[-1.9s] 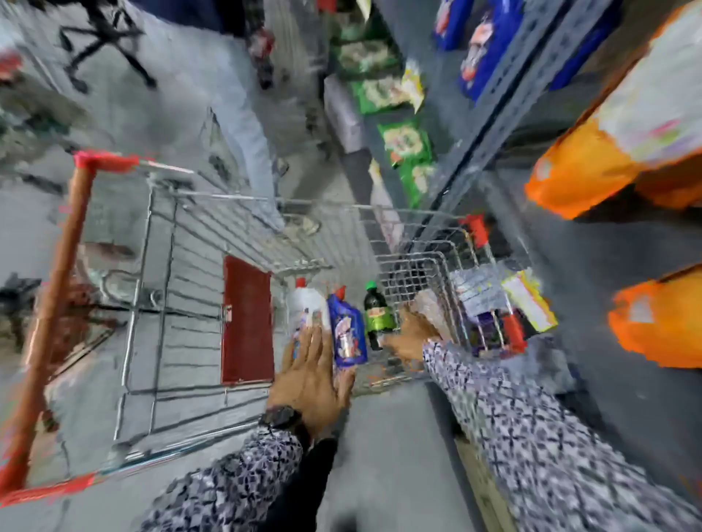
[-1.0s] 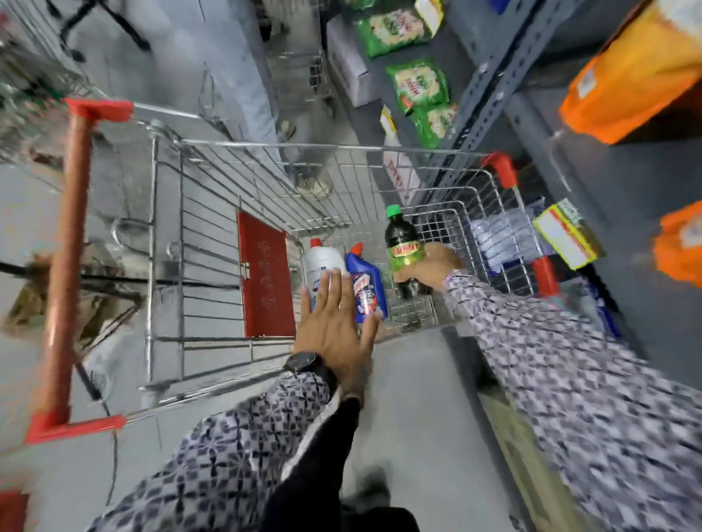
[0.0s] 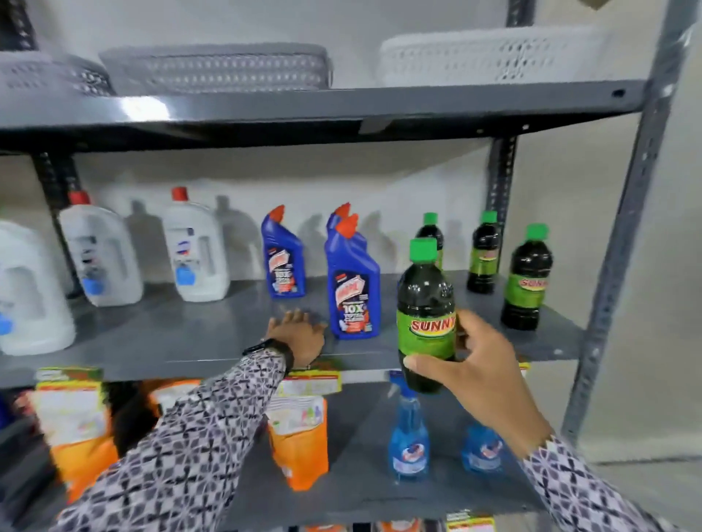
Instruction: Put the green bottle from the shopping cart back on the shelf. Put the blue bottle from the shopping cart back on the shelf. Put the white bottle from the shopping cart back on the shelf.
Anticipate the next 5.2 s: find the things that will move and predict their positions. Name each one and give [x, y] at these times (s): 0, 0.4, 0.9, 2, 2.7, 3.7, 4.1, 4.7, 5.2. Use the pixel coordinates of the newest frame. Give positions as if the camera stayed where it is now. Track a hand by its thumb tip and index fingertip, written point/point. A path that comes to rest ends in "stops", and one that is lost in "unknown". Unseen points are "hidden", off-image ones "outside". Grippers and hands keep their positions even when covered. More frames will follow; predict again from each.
dark Sunny bottle with green cap and label: [427, 321] [431, 282] [431, 280] hidden hidden [433, 282] stops
blue Harpic bottle with red cap: outside outside outside outside outside [237, 353] [276, 285] [282, 275] [290, 281]
left hand: [319, 333]/[314, 323] [324, 330]/[316, 322] [319, 320]/[311, 308] outside outside [148, 433]/[164, 377] [238, 308]/[242, 286] [249, 294]/[245, 275] outside
right hand: [409, 366]/[425, 328] [413, 315]/[431, 289] [412, 308]/[435, 282] outside outside [226, 437]/[236, 374] [267, 312]/[278, 292] [271, 306]/[288, 283] outside/[34, 506]

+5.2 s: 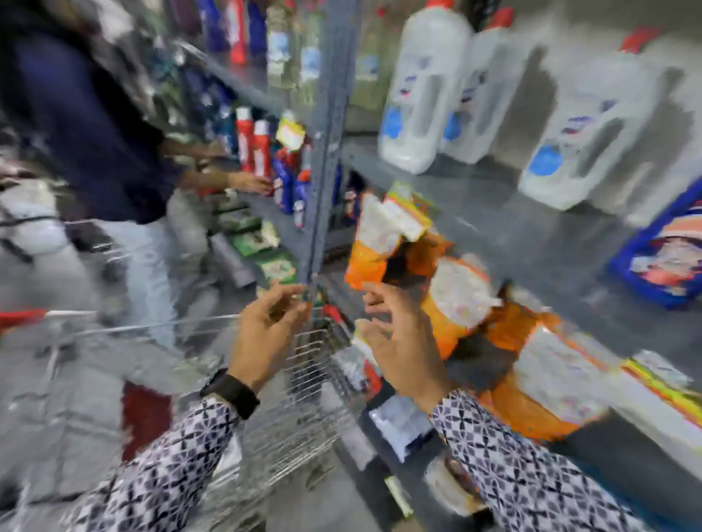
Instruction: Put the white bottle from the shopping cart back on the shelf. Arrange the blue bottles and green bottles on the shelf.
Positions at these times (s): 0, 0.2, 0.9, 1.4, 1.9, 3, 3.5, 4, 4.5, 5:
blue Harpic bottle with red cap: [671, 250] [671, 250] [671, 250] [671, 250] [671, 250] [671, 250] [671, 250] [671, 250] [671, 250] [685, 239]
white Domex bottle with red cap: [216, 460] [216, 460] [219, 462] [229, 438] [383, 301] [563, 167] [555, 156] [535, 145] [529, 138] [529, 138]
left hand: [304, 311]/[309, 297] [216, 354]/[221, 344] [198, 444]/[201, 442] [207, 410]/[216, 413] [348, 287]/[364, 281] [527, 161]/[550, 147] [494, 187]/[514, 167] [479, 178]/[501, 155] [495, 183]/[512, 167] [645, 259]/[665, 230]
right hand: [362, 322]/[360, 287] [270, 361]/[269, 345] [218, 442]/[231, 439] [225, 421]/[238, 423] [392, 302]/[390, 299] [593, 200]/[612, 178] [512, 227]/[552, 196] [497, 218]/[532, 198] [643, 258]/outside [664, 276]/outside

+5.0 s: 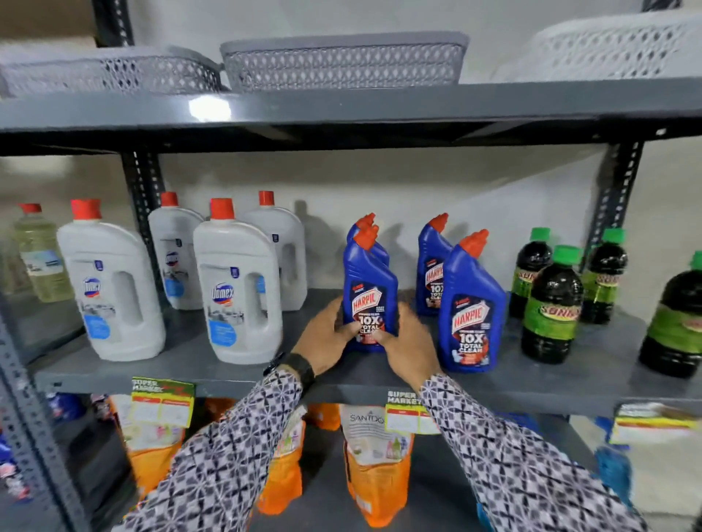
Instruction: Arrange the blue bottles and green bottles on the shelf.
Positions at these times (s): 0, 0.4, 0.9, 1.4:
blue Harpic bottle with red cap: [370, 296] [370, 306] [369, 308] [382, 311]
left hand: [357, 328]/[355, 302] [356, 351]/[351, 317] [348, 348]/[336, 311] [561, 356]/[536, 327]
right hand: [373, 332]/[383, 309] [375, 351]/[389, 319] [379, 359]/[399, 316] [565, 357]/[579, 314]

